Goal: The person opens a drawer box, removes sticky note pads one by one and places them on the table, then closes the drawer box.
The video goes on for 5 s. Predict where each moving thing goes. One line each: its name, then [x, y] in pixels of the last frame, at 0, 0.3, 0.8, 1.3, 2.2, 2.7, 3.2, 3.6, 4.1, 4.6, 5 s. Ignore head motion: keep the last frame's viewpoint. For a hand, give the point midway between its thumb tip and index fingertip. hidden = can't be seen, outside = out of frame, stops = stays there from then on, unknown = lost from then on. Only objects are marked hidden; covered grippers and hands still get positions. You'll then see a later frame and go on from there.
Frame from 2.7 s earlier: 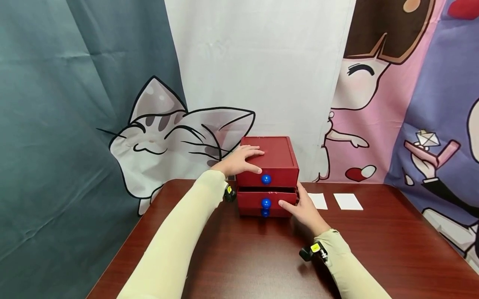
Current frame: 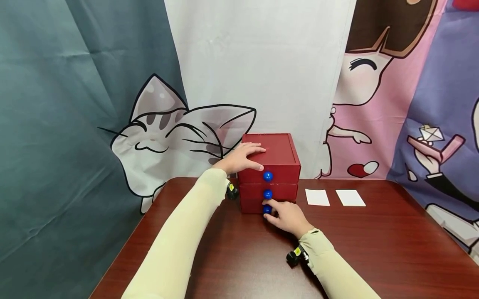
right hand: [263, 212] [260, 212] [258, 208] [259, 205] [257, 201] [257, 203] [257, 210] [261, 215] stops

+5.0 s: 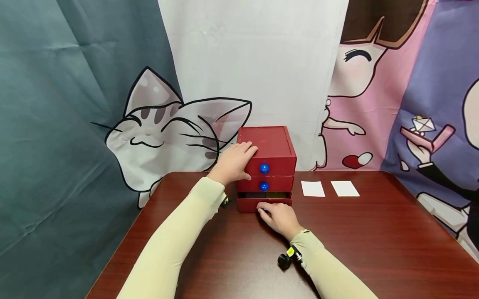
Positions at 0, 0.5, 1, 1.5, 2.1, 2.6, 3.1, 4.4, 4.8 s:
red drawer with blue knob: [264, 205] [265, 208] [265, 213] [266, 219] stops
yellow-green sticky note pad: [276, 196] [276, 196] [276, 196] [276, 196] [276, 196] [276, 196] [274, 210] [272, 207] [274, 201]
right hand: [258, 211] [257, 213] [257, 219] [261, 230] [261, 235] [271, 209] [273, 216] [271, 213] [272, 207]

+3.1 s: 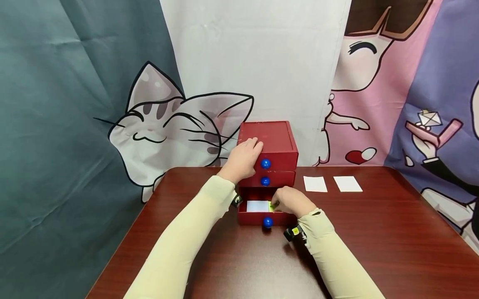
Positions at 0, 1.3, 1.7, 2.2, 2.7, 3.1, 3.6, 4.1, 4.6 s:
yellow-green sticky note pad: [274, 206] [271, 203] [273, 197] [276, 194] [303, 185] [317, 185] [321, 184] [320, 200] [321, 206]
right hand: [275, 212] [273, 209] [273, 203] [273, 194] [299, 181] [314, 180] [317, 184] [316, 200] [318, 207]

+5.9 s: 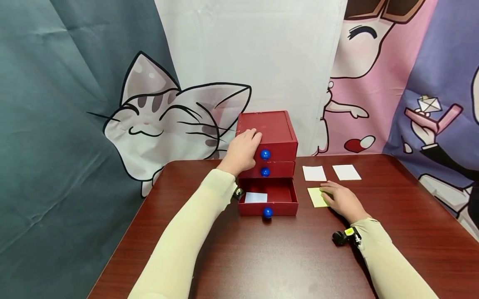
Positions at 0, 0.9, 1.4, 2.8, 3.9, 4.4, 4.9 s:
pale blue sticky note pad: [256, 198] [256, 198] [256, 198] [254, 199] [273, 182] [319, 171] [348, 182]
right hand: [322, 192] [325, 189] [306, 182] [254, 201] [271, 188] [318, 175] [350, 186]

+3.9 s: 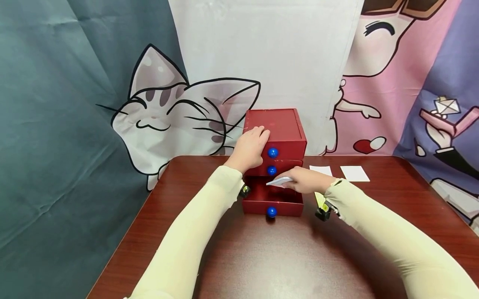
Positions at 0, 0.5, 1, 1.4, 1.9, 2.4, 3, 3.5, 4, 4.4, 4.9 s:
red drawer with blue knob: [272, 208] [272, 208] [272, 208] [272, 208] [272, 208] [272, 208] [272, 208] [272, 208] [272, 202] [271, 195] [271, 189]
pale blue sticky note pad: [280, 181] [328, 172] [358, 184] [365, 194] [362, 198] [361, 199] [367, 200] stops
right hand: [278, 187] [326, 175] [359, 187] [370, 196] [361, 202] [360, 200] [328, 178] [298, 189] [292, 182] [292, 177] [291, 173]

